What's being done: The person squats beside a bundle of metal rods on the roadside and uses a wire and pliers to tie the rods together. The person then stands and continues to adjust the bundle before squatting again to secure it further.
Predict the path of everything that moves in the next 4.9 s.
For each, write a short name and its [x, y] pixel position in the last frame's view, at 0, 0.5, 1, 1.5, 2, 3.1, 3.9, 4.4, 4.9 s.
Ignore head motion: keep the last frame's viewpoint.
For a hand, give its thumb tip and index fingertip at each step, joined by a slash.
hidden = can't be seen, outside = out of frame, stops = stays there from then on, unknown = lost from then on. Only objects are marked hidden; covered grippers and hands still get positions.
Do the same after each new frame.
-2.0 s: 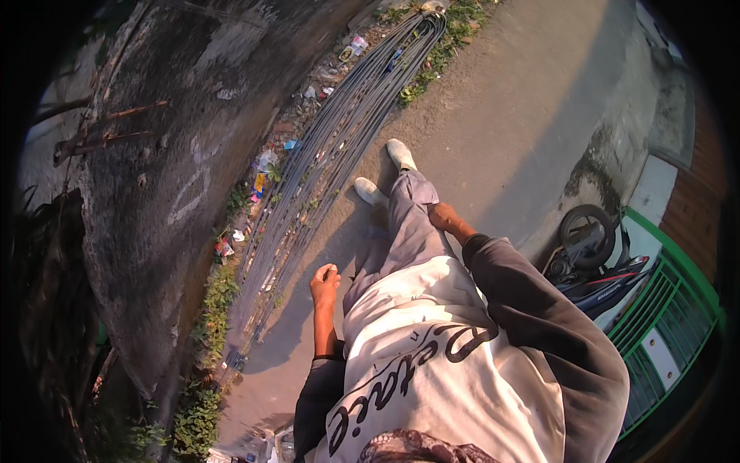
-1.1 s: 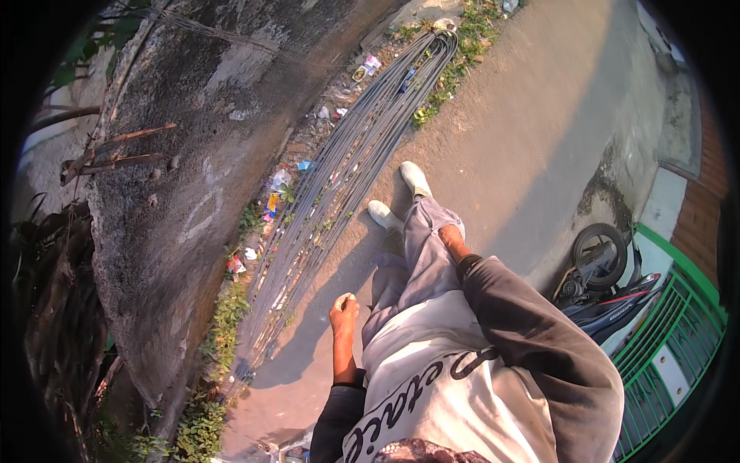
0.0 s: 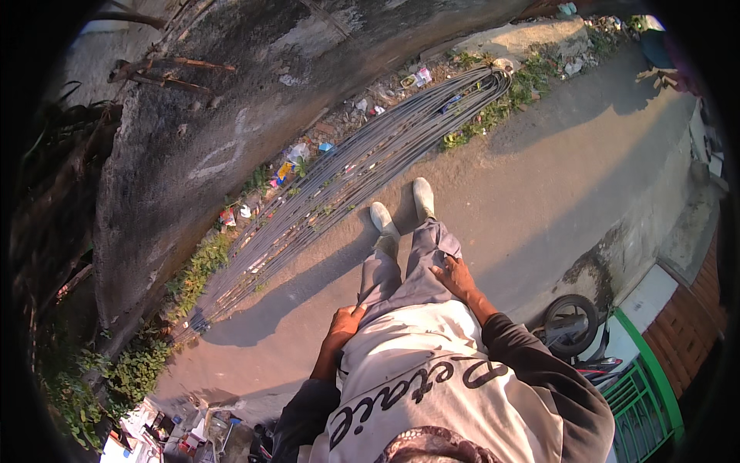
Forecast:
left hand: [365, 307]/[360, 315] [376, 302]/[371, 313] [355, 287]/[348, 287] [349, 288]/[341, 292] outside outside outside [253, 4]/outside outside
right hand: [435, 269]/[446, 266] [470, 259]/[474, 266] [422, 271]/[432, 269] [403, 289]/[411, 289] [430, 243]/[438, 241] [419, 156]/[420, 157] [409, 160]/[414, 160] [422, 99]/[426, 104] outside

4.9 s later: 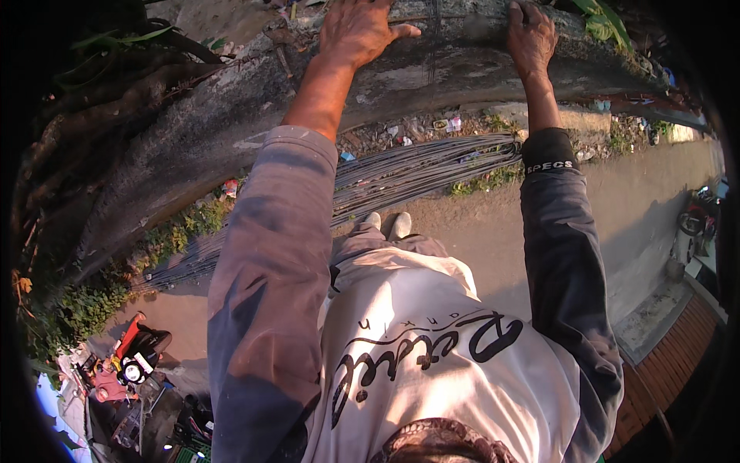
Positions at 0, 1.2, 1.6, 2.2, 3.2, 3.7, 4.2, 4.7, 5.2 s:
left hand: [416, 28]/outside [433, 29]/outside [431, 31]/outside [425, 39]/[405, 2] [392, 31]/outside [396, 28]/outside [401, 27]/outside [409, 28]/outside [420, 33]/outside
right hand: [513, 9]/[524, 3] outside outside [509, 4]/[512, 1] outside outside outside outside [508, 4]/outside

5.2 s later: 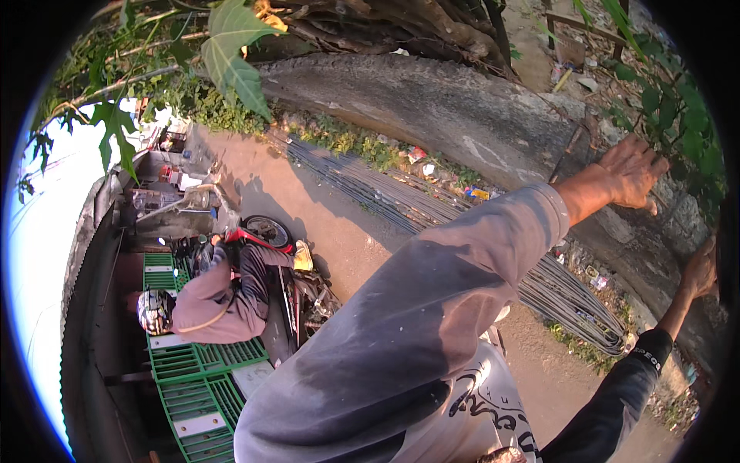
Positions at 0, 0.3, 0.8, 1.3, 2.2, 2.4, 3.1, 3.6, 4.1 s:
left hand: [654, 213]/[658, 163] [659, 215]/[664, 160] [661, 201]/[675, 154] [424, 315]/[410, 300] [503, 297]/[503, 294] [543, 270]/[555, 268] [566, 279]/[562, 271] [560, 280]/[554, 273] [550, 263]/[541, 269]

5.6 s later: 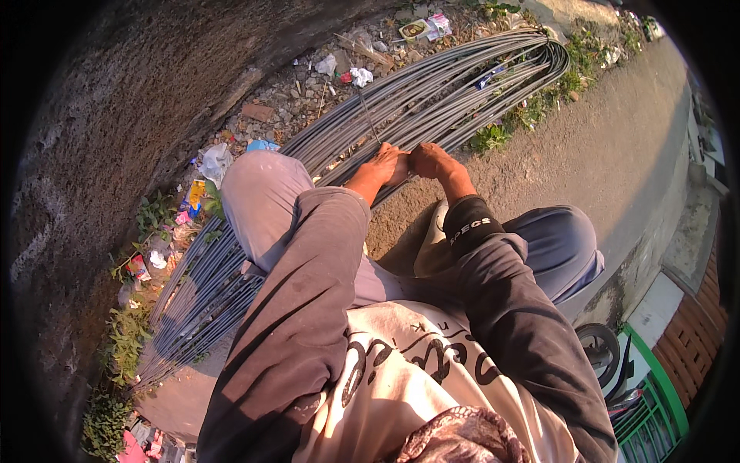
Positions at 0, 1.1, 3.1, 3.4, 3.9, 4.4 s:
left hand: [397, 163]/[405, 157] [390, 163]/[397, 162] [394, 165]/[408, 165] [393, 162]/[408, 164] [404, 164]/[402, 141] [409, 148]/[405, 149]
right hand: [414, 167]/[415, 165] [414, 165]/[412, 162] [417, 174]/[417, 174] [414, 168]/[413, 167] [415, 165]/[413, 166] [413, 104]/[420, 104]

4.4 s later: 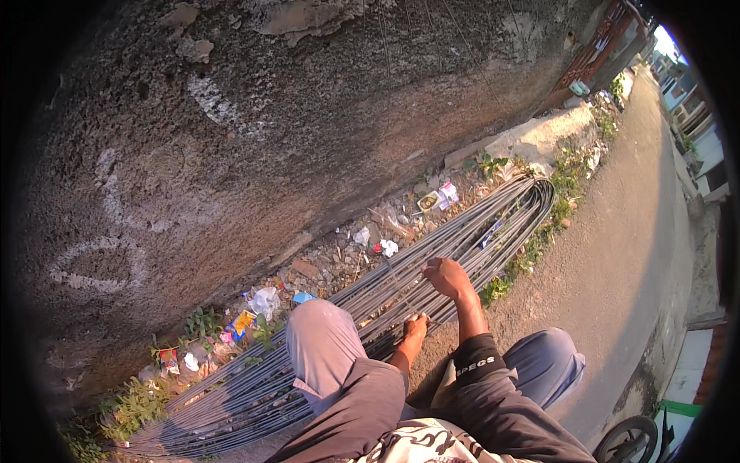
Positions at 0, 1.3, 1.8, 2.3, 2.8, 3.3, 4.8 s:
rusty metal pliers: hidden hidden [183, 10] [422, 205] [473, 265] [431, 294] [455, 313]
left hand: [425, 305]/[422, 306] [403, 285]/[401, 290] [406, 291]/[394, 295] [387, 271]/[383, 268] [439, 258]/[464, 253] [401, 269]/[422, 278] [443, 327]/[442, 326]

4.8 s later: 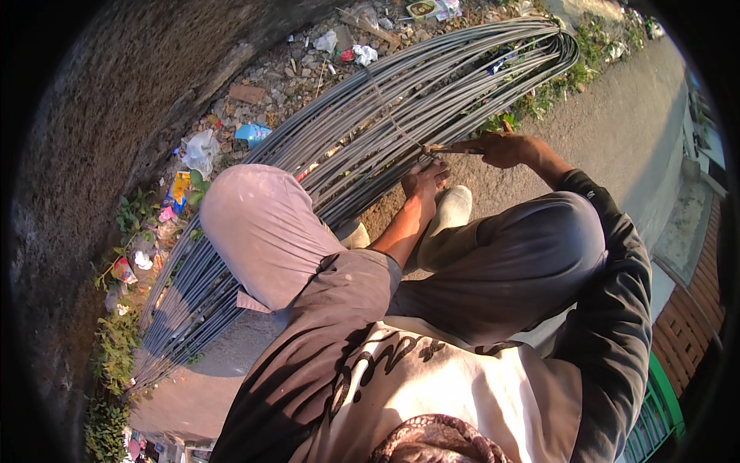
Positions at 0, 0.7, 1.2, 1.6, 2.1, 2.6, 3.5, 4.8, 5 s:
rusty metal pliers: [456, 148] [459, 151] [453, 152] [457, 179] [465, 183] [459, 179] [464, 182] [459, 178] [465, 170]
thin tie wire: [394, 118] [397, 120] [394, 120] [400, 117] [405, 123] [403, 119] [414, 114] [406, 118] [406, 118]
left hand: [438, 163]/[435, 161] [440, 163]/[440, 164] [436, 160]/[436, 163] [426, 151]/[444, 163] [442, 153]/[450, 160] [445, 153]/[451, 169] [464, 169]/[470, 184] [456, 186]/[461, 185] [466, 190]/[469, 186]
right hand: [486, 161]/[456, 145] [493, 164]/[456, 148] [476, 171]/[458, 148] [471, 180]/[464, 198] [476, 201]/[475, 180] [471, 199]/[470, 209] [487, 201]/[477, 212] [482, 191]/[462, 180] [487, 183]/[469, 170]

